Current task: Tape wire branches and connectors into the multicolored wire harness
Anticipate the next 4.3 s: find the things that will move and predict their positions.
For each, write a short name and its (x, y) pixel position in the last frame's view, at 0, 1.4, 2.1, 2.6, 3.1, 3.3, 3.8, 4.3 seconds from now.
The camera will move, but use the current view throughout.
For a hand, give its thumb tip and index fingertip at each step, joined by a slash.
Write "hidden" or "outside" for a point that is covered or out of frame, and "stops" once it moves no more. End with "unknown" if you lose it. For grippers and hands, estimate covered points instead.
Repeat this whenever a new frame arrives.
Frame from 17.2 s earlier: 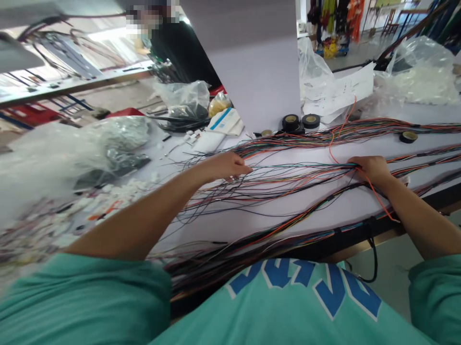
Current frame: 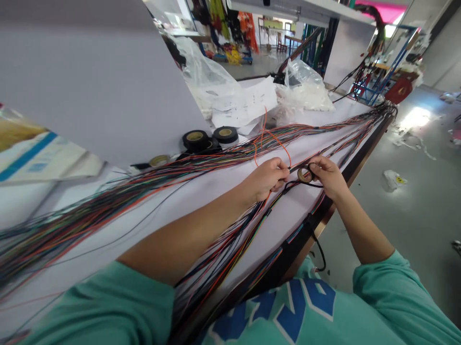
multicolored wire bundle with orange leads: (290, 171) (293, 173) (293, 173) (293, 180) (296, 175) (298, 173) (294, 180) (296, 186)
small black tape roll: (305, 174) hidden (323, 169) stops
left hand: (287, 176)/(285, 171) (290, 176)/(289, 172) (294, 175)/(289, 181) (291, 187)/(282, 191) (293, 176)/(289, 178) (296, 170)/(291, 172) (295, 178)/(293, 182) (293, 184)/(294, 191)
right hand: (309, 166)/(311, 167) (320, 147)/(318, 149) (304, 159)/(306, 158) (305, 161)/(307, 160) (304, 162)/(306, 161) (303, 162)/(306, 161) (304, 163)/(306, 162) (310, 164)/(310, 166)

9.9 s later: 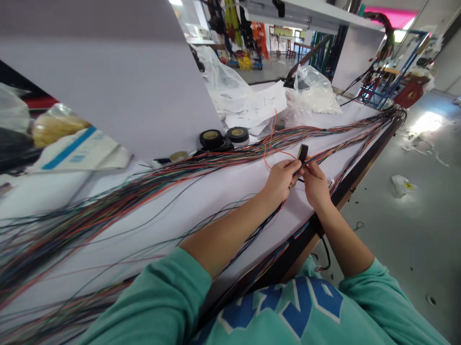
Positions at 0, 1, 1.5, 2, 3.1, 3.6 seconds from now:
multicolored wire bundle with orange leads: (299, 171) (297, 166) (298, 161) (290, 163) hidden (274, 172)
small black tape roll: (303, 153) (301, 175) (302, 174) hidden hidden (297, 146)
right hand: (300, 169)/(297, 159) (299, 165)/(297, 171) (295, 162)/(296, 170) (297, 158)/(287, 156) (293, 154)/(288, 150) (284, 170)/(283, 169)

